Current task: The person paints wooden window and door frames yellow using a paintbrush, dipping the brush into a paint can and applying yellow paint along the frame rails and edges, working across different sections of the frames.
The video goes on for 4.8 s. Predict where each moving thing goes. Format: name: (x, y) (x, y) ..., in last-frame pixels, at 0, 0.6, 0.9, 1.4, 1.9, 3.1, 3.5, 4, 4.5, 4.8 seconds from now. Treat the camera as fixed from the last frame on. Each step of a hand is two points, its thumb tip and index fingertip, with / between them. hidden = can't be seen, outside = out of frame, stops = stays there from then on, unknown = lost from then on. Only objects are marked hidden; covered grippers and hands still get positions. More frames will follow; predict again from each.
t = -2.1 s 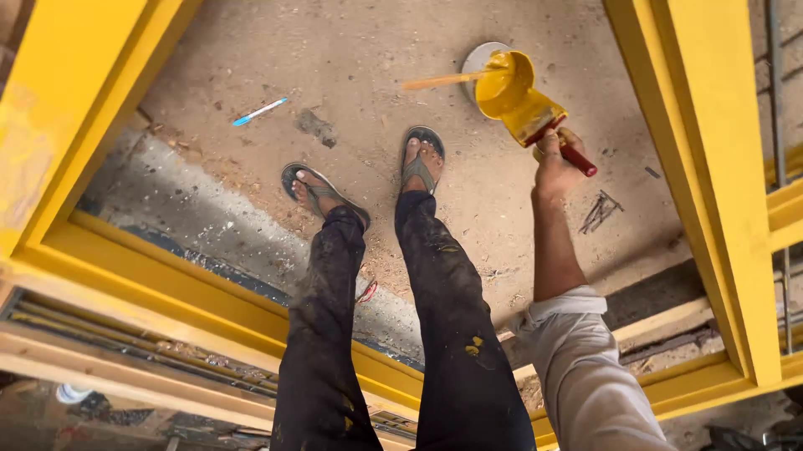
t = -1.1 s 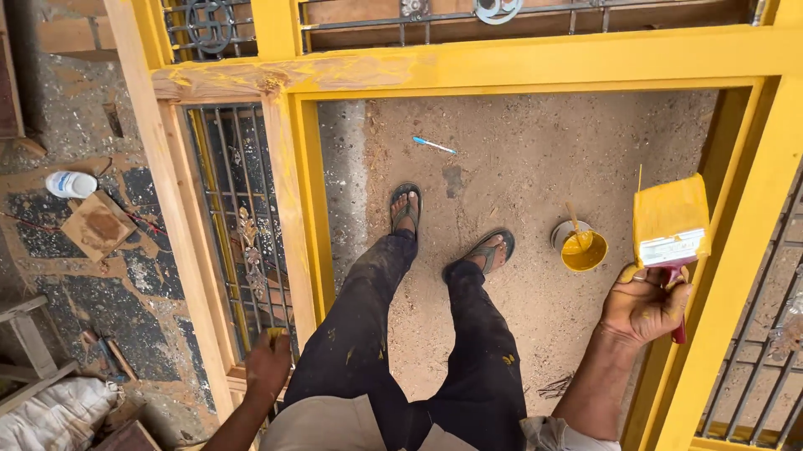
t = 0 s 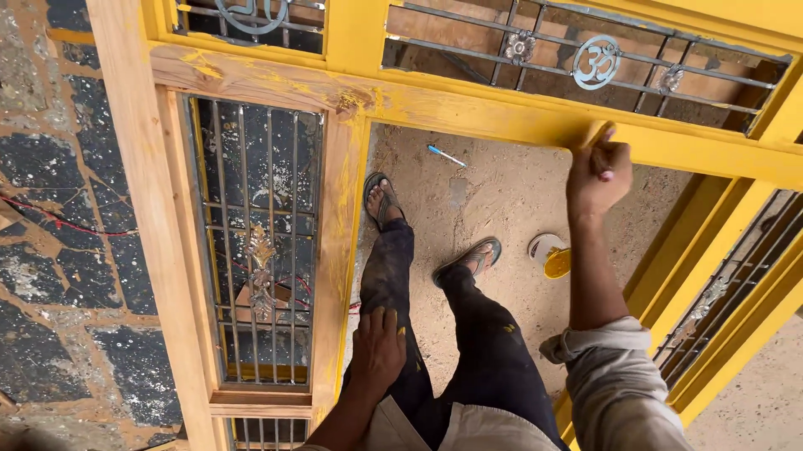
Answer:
paintbrush with red handle: (595, 145) (586, 146) (450, 124) (421, 104) (461, 114) (483, 127) (636, 202) (569, 229) (598, 227) (699, 188)
left hand: (402, 331)/(392, 309) (404, 330)/(394, 307) (409, 330)/(398, 308) (410, 328)/(399, 306) (408, 327)/(397, 306) (404, 331)/(392, 311) (412, 279)/(403, 271) (460, 75)/(452, 85) (441, 95)/(431, 97) (365, 241)/(357, 248)
right hand: (581, 136)/(583, 150) (575, 140)/(581, 142) (460, 126)/(468, 125) (427, 104)/(434, 104) (458, 122)/(466, 116) (485, 142)/(491, 132) (632, 213)/(638, 207) (573, 239)/(577, 233) (601, 238)/(606, 233) (691, 196)/(701, 189)

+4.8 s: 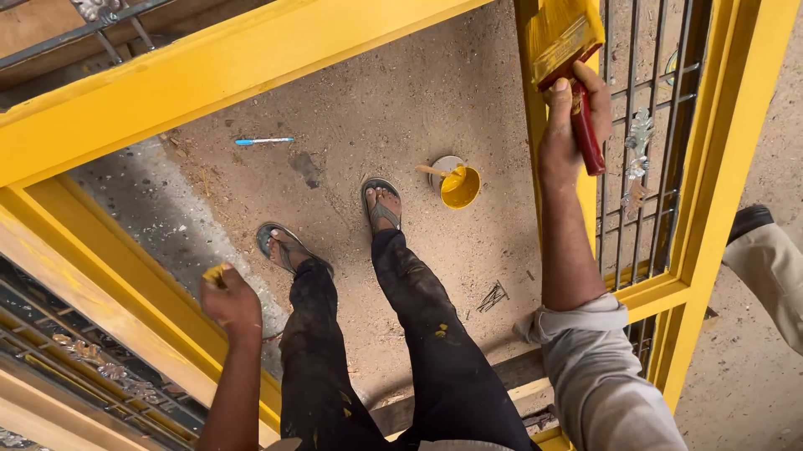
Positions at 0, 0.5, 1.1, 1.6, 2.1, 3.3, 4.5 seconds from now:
paintbrush with red handle: (570, 68) (262, 133) (576, 53) (142, 112) (151, 61) hidden outside
left hand: (228, 264)/(226, 273) (335, 352)/(307, 343) (341, 345)/(319, 336) (345, 339)/(319, 332) (343, 337)/(321, 330) (336, 337)/(316, 329) (337, 342)/(312, 334)
right hand: (562, 83)/(574, 69) (271, 160)/(266, 143) (552, 61)/(561, 49) (155, 125)/(144, 107) (141, 58)/(142, 48) (52, 74)/(92, 76) outside

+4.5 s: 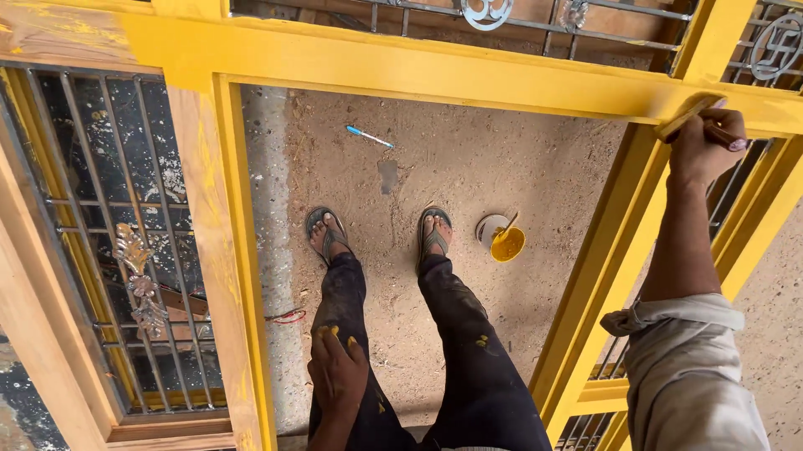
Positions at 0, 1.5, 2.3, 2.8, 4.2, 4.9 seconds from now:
paintbrush with red handle: (700, 119) (492, 244) (515, 277) (527, 291) (163, 105) (84, 120)
left hand: (352, 339)/(326, 326) (359, 367)/(339, 346) (351, 373)/(328, 355) (319, 389)/(288, 365) (268, 413)/(242, 407) (273, 412)/(255, 404)
right hand: (682, 117)/(688, 109) (485, 249)/(492, 240) (520, 279)/(527, 281) (541, 300)/(540, 297) (127, 54)/(146, 57) (88, 134)/(68, 107)

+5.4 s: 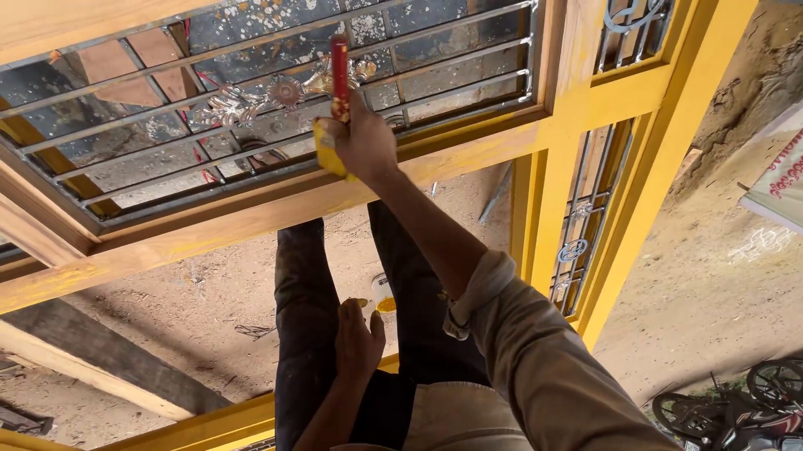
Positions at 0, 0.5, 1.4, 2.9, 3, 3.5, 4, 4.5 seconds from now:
paintbrush with red handle: (338, 113) (408, 108) (553, 59) (536, 31) (542, 27) (580, 80) (545, 51) (534, 50)
left hand: (375, 314)/(361, 304) (377, 314)/(363, 304) (381, 311)/(367, 302) (392, 313)/(377, 305) stops
right hand: (329, 120)/(346, 106) (409, 114)/(419, 113) (539, 64)/(556, 43) (524, 41)/(528, 14) (525, 39)/(532, 13) (578, 83)/(588, 69) (527, 60)/(544, 42) (515, 64)/(527, 47)

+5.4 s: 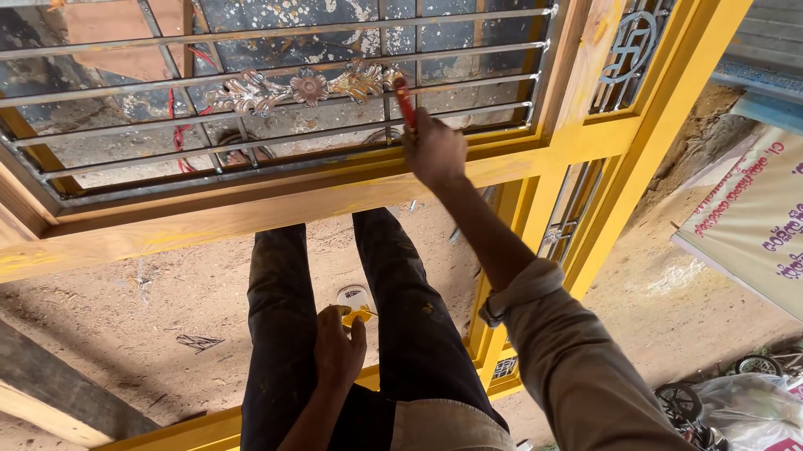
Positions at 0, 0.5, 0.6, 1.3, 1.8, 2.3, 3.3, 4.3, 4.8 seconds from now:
paintbrush with red handle: (409, 119) (352, 120) (454, 120) (154, 142) (564, 87) (555, 112) (526, 112) (491, 243) (452, 302)
left hand: (359, 317)/(344, 308) (353, 312)/(337, 302) (353, 311)/(339, 301) (354, 314)/(340, 303) (360, 317)/(346, 309) (366, 318)/(350, 307) (364, 311)/(353, 302) (351, 328)/(343, 315) (346, 331)/(340, 313)
right hand: (404, 131)/(413, 124) (347, 113)/(359, 111) (443, 110)/(458, 111) (153, 148)/(168, 114) (539, 84)/(557, 84) (534, 113)/(547, 104) (508, 114)/(518, 116) (495, 254)/(498, 252) (455, 305)/(455, 307)

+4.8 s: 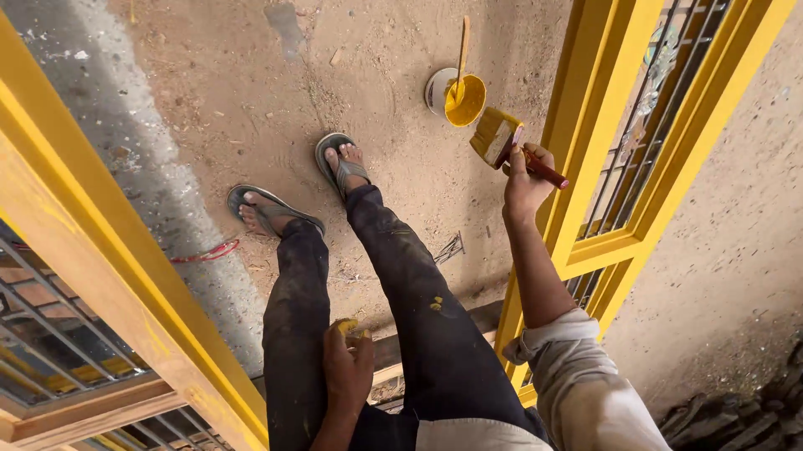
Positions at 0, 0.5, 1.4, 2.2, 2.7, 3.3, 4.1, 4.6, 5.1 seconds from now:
paintbrush with red handle: (509, 147) (498, 115) (509, 150) outside outside outside outside outside outside
small white can of yellow paint: (457, 96) (457, 96) (461, 67) outside outside outside outside outside outside
wooden stirring stick: (463, 55) (441, 48) (398, 33) outside outside outside hidden hidden outside
left hand: (364, 336)/(349, 322) (391, 200)/(383, 203) (404, 100)/(399, 99) outside outside outside (17, 335)/(21, 334) unknown
right hand: (515, 147)/(524, 145) (497, 123)/(507, 119) (517, 160)/(522, 159) outside/(7, 245) outside outside outside outside outside

